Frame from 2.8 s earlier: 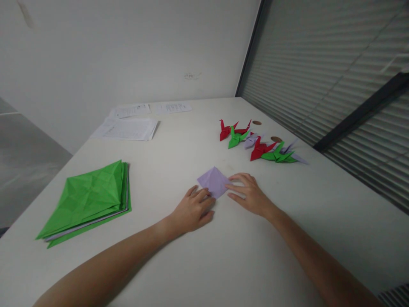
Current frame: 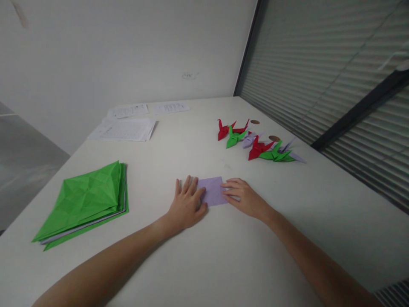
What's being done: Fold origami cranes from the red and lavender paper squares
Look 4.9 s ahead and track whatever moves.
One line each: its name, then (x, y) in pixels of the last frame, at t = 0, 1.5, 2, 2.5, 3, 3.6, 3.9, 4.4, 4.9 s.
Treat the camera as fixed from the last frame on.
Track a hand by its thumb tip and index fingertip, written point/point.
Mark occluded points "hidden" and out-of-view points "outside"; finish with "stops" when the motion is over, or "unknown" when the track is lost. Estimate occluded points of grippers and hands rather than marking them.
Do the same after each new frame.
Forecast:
left hand: (204, 204)/(205, 190) (210, 209)/(212, 199) (210, 209)/(212, 201) (206, 203)/(207, 202) (208, 207)/(208, 203) (215, 233)/(223, 214) (221, 231)/(222, 201) (219, 224)/(217, 200) (217, 225)/(219, 206)
right hand: (224, 195)/(219, 196) (221, 208)/(214, 195) (221, 201)/(219, 201) (221, 196)/(217, 187) (231, 187)/(221, 182) (231, 182)/(230, 182) (234, 182)/(229, 182) (232, 195)/(221, 196) (230, 191)/(227, 192)

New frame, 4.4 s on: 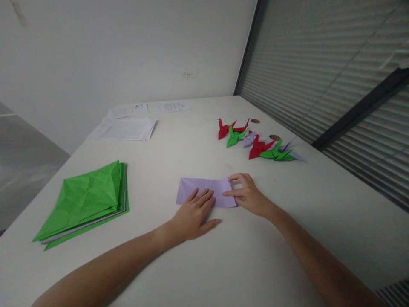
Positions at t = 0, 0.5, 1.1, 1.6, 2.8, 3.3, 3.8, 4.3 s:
left hand: (220, 223)/(217, 199) (218, 225)/(219, 205) (216, 227)/(220, 208) (216, 227)/(220, 208) (216, 222)/(220, 206) stops
right hand: (232, 194)/(221, 196) (230, 191)/(228, 191) (227, 183)/(227, 185) stops

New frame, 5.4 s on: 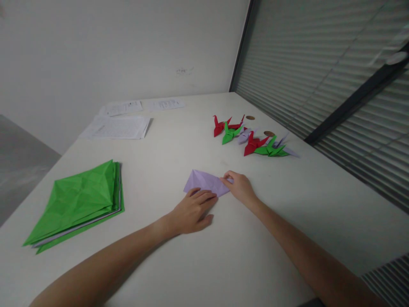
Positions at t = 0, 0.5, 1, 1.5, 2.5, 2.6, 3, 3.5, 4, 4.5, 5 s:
lavender origami paper: (207, 183) (207, 183) (208, 183) (208, 183) (208, 183) (208, 183) (209, 183) (209, 183) (201, 182) (214, 191) (210, 190)
left hand: (211, 218)/(220, 200) (213, 219)/(220, 199) (212, 219)/(220, 198) (213, 219)/(221, 197) (211, 219)/(220, 198) (212, 219)/(219, 198) (212, 219)/(220, 197) (213, 219)/(220, 198) (207, 199)/(208, 198) (201, 185)/(192, 166) (208, 205)/(203, 203)
right hand: (221, 178)/(223, 181) (221, 178)/(223, 180) (222, 178)/(222, 179) (216, 210)/(214, 195) (232, 204)/(225, 190) (236, 203)/(230, 189) (240, 195)/(237, 183) (240, 197)/(238, 186) (229, 192)/(223, 192) (218, 191)/(214, 177) (218, 216)/(208, 198)

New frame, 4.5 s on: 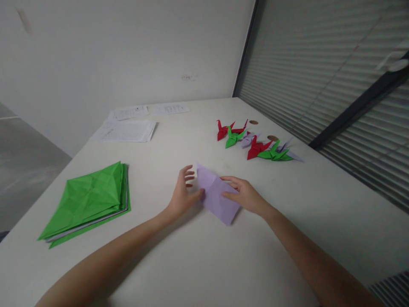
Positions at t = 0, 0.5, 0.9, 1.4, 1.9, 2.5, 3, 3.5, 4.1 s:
left hand: (204, 188)/(196, 169) (211, 207)/(206, 205) (209, 209)/(211, 206) (205, 212)/(214, 209) (207, 216)/(218, 209) (208, 218)/(216, 212) (204, 210)/(216, 206) (202, 209)/(215, 210) (198, 204)/(217, 201)
right hand: (221, 194)/(217, 180) (221, 219)/(211, 200) (227, 206)/(221, 207) (222, 189)/(221, 187) (231, 203)/(232, 207) (224, 188)/(223, 190) stops

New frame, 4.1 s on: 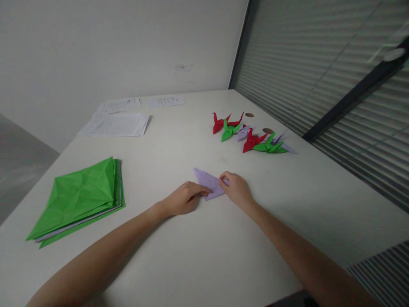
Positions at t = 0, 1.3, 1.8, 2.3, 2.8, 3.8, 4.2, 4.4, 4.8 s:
left hand: (195, 197)/(213, 194) (208, 211)/(216, 199) (211, 217)/(218, 197) (212, 218)/(218, 197) (213, 220)/(219, 195) (213, 220)/(219, 198) (213, 220)/(217, 196) (213, 219)/(218, 197) (208, 198)/(210, 182)
right hand: (221, 180)/(220, 181) (221, 179)/(220, 180) (221, 179)/(220, 180) (214, 212)/(212, 196) (215, 215)/(213, 195) (237, 197)/(236, 183) (231, 206)/(230, 190) (238, 196)/(238, 188) (217, 204)/(213, 195)

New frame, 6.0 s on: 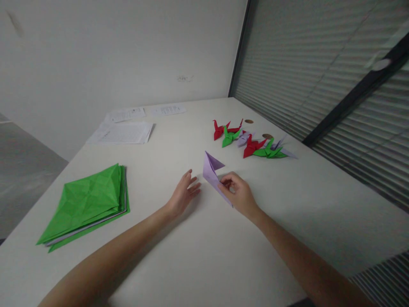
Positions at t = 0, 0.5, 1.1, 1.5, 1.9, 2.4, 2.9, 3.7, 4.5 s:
lavender origami paper: (213, 174) (196, 197) (195, 198) (199, 197) (212, 210) (213, 201) (213, 200) (207, 186) (207, 187)
left hand: (189, 173)/(191, 170) (189, 176)/(202, 179) (188, 178)/(199, 179) unknown
right hand: (218, 184)/(221, 185) (201, 211)/(205, 203) (206, 203)/(205, 204) (215, 194)/(213, 193) (222, 196)/(214, 195) (219, 191)/(216, 181) (218, 183)/(218, 186) (223, 192)/(211, 192) (216, 197)/(210, 192)

